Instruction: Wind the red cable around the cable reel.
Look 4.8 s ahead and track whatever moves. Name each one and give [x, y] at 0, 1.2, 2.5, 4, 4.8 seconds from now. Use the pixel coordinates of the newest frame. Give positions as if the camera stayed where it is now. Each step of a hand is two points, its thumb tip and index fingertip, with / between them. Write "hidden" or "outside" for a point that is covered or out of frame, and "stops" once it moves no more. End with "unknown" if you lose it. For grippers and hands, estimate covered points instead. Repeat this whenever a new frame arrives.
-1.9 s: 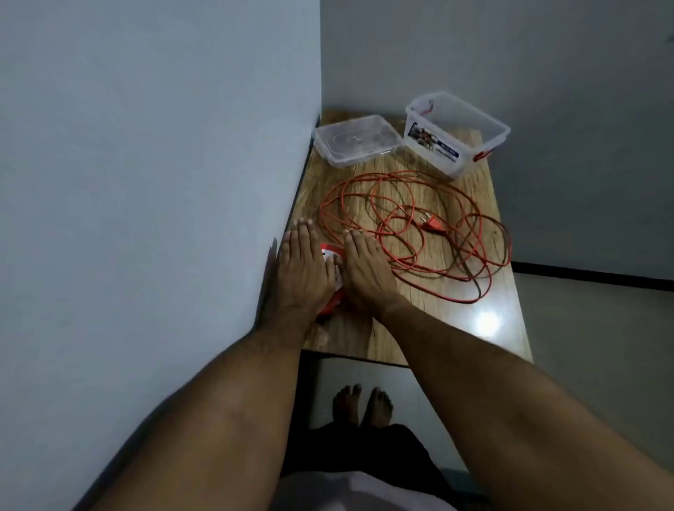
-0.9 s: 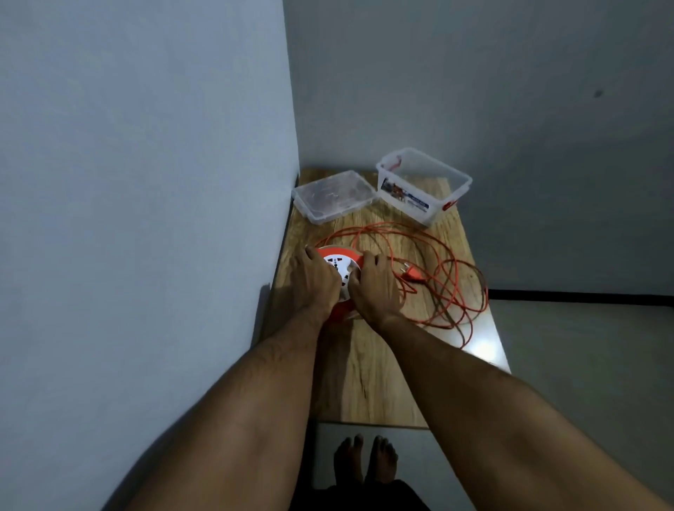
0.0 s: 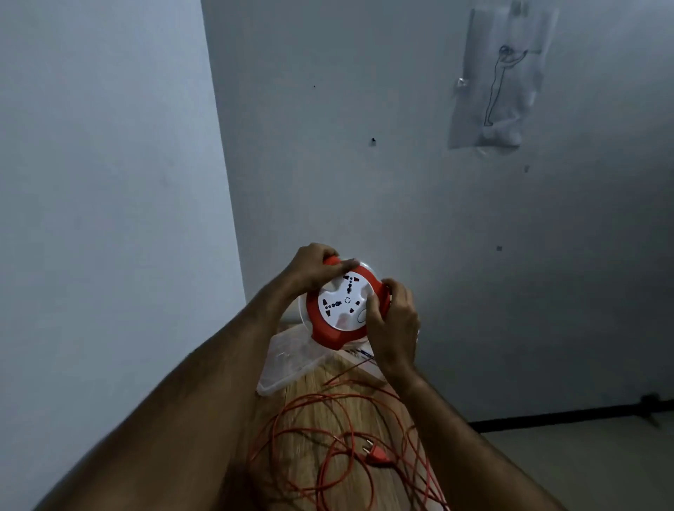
red and white cable reel: [344, 302] [366, 309] [363, 313] [360, 303] [359, 310]
red cable with plug: [348, 448] [334, 443] [339, 444] [347, 445] [359, 445]
left hand: [356, 260]/[341, 269] [386, 274]/[362, 281] [388, 276]/[362, 275] [384, 266]/[351, 278] [389, 274]/[362, 279]
right hand: [373, 292]/[382, 284] [369, 293]/[373, 304] [361, 297]/[377, 305] [369, 295]/[373, 303] [360, 331]/[350, 299]

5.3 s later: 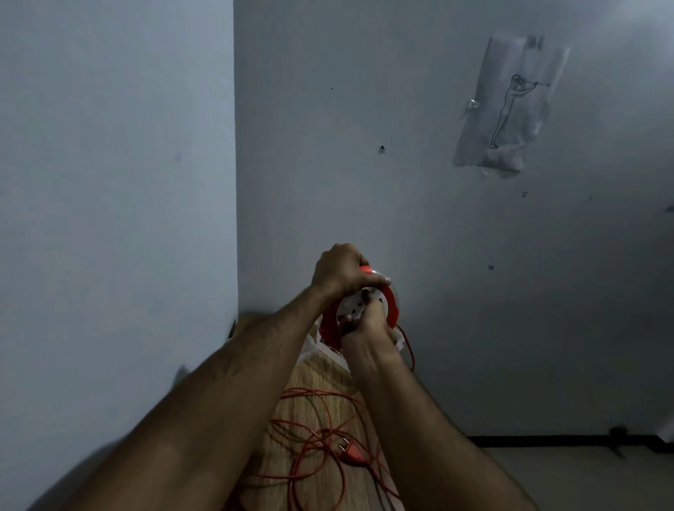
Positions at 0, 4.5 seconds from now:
left hand: [392, 279]/[363, 281] [375, 268]/[348, 276]
right hand: [374, 292]/[374, 303] [356, 295]/[363, 281]

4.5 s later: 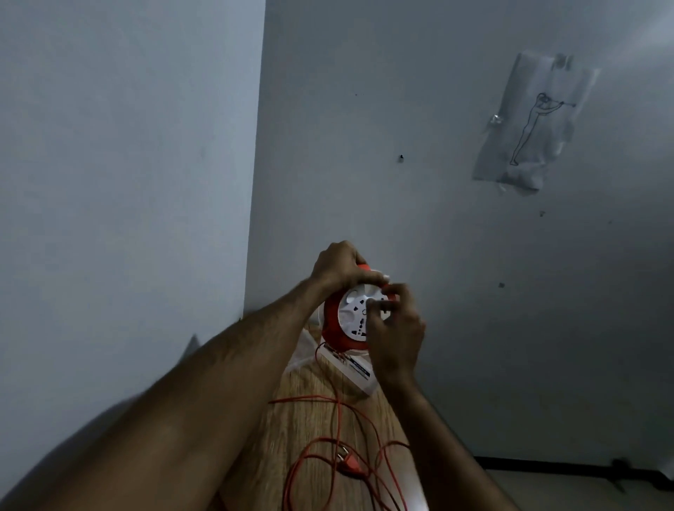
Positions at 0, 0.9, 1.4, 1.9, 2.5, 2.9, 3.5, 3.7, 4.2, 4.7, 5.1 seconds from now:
red and white cable reel: [360, 311] [366, 324] [346, 359] [338, 380] [356, 359] [349, 365] [339, 374] [341, 369] [362, 355] [352, 352] [344, 359]
red cable with plug: [342, 453] [343, 455] [337, 481] [348, 488] [349, 488] [333, 498] [352, 498] [353, 495] [336, 487] [349, 484] [354, 485]
left hand: [389, 277]/[361, 283] [397, 295]/[370, 298] [377, 329]/[350, 331] [374, 353]/[355, 351] [379, 325]/[352, 334] [376, 332]/[350, 335] [371, 345]/[353, 346] [375, 342]/[356, 343] [383, 323]/[361, 329] [378, 318]/[352, 325] [378, 327]/[357, 329]
right hand: [369, 303]/[377, 289] [352, 321]/[378, 305] [350, 358]/[364, 348] [349, 404]/[324, 390] [341, 366]/[355, 338] [346, 357]/[360, 361] [352, 395]/[327, 376] [344, 393]/[332, 370] [349, 346]/[378, 341] [340, 376]/[334, 357] [360, 393]/[333, 372]

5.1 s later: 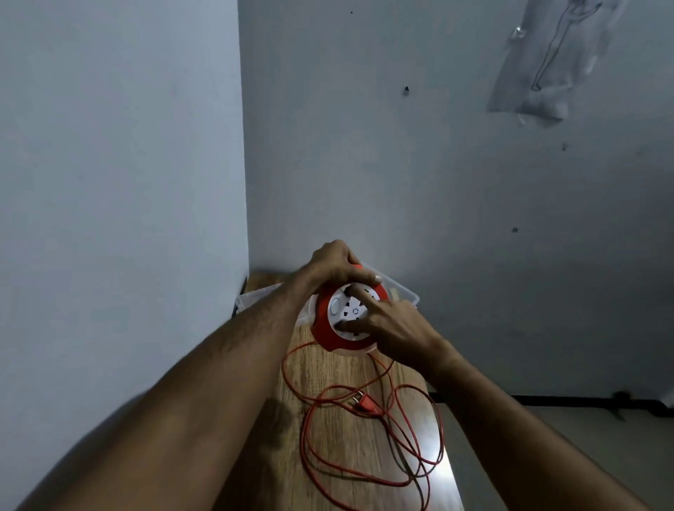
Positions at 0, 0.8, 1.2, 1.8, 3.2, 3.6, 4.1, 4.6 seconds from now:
red and white cable reel: [351, 310] [360, 318] [346, 327] [343, 335] [357, 324] [354, 327] [359, 322] [351, 325]
red cable with plug: [364, 427] [358, 447] [362, 446] [371, 447] [372, 446] [372, 447] [349, 447] [372, 444]
left hand: [384, 277]/[363, 280] [384, 284]/[361, 289] [376, 293]/[350, 297] [382, 308]/[360, 307] [385, 294]/[365, 296] [388, 292]/[369, 294] [387, 292]/[363, 288] [381, 295]/[362, 294]
right hand: [368, 343]/[339, 323] [346, 312]/[373, 297] [361, 323]/[370, 308] [350, 354]/[332, 338] [358, 350]/[340, 322] [349, 343]/[349, 306] [358, 309]/[356, 314] [363, 350]/[340, 331]

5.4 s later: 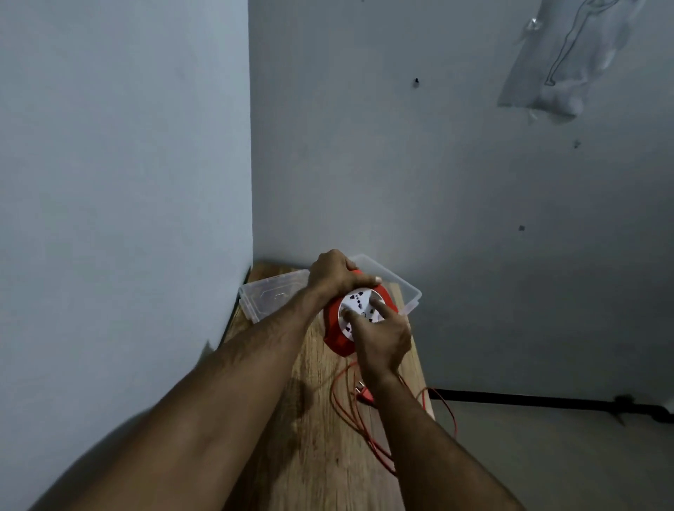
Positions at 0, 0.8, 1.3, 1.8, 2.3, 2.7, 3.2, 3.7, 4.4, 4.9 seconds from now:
red and white cable reel: [360, 313] [348, 317] [347, 314] [366, 315] [349, 315] [347, 324] [365, 314] [349, 310] [359, 309] [357, 313]
red cable with plug: [366, 414] [386, 414] [387, 410] [415, 375] [390, 399] [398, 401] [414, 368] [350, 373] [379, 342] [398, 322]
left hand: [381, 279]/[358, 282] [376, 285]/[358, 287] [376, 282]/[353, 284] [397, 287]/[373, 286] [375, 281]/[355, 284] [380, 293]/[359, 293] [392, 282]/[368, 280] [375, 275]/[355, 280] [383, 276]/[362, 275] [384, 284]/[362, 280]
right hand: [345, 306]/[373, 294] [352, 341]/[331, 320] [358, 338]/[340, 308] [359, 300]/[366, 304] [362, 344]/[333, 319] [360, 349]/[340, 323] [356, 305]/[382, 304] [354, 318]/[351, 298] [349, 325]/[356, 289] [355, 301]/[359, 310]

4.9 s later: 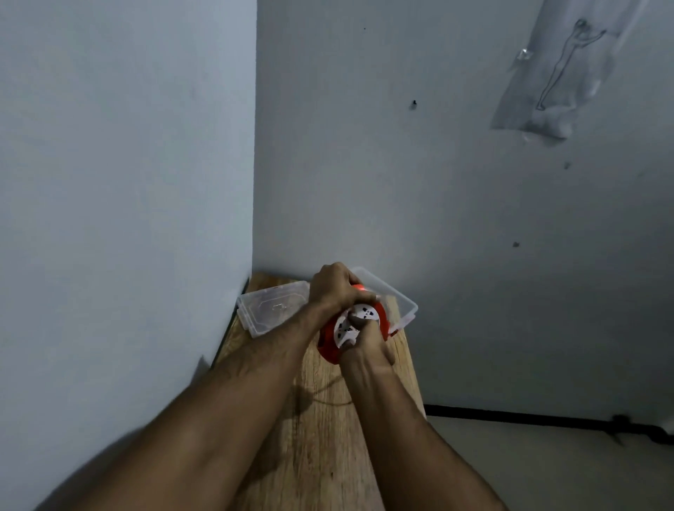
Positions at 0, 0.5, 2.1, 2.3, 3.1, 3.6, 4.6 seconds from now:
red and white cable reel: [354, 325] [349, 323] [366, 314] [367, 312] [356, 322] [353, 326] [351, 313]
red cable with plug: [394, 334] [342, 378] [411, 331] [407, 344] hidden hidden hidden
left hand: [381, 296]/[359, 292] [374, 291]/[357, 291] [394, 284]/[372, 277] [388, 278]/[369, 274] [386, 292]/[369, 289] [385, 297]/[365, 295] [370, 278]/[353, 277]
right hand: [353, 312]/[356, 322] [349, 354]/[330, 325] [367, 302]/[364, 306] [368, 298]/[363, 312] [364, 353]/[345, 322] [350, 353]/[345, 312] [353, 340]/[339, 316]

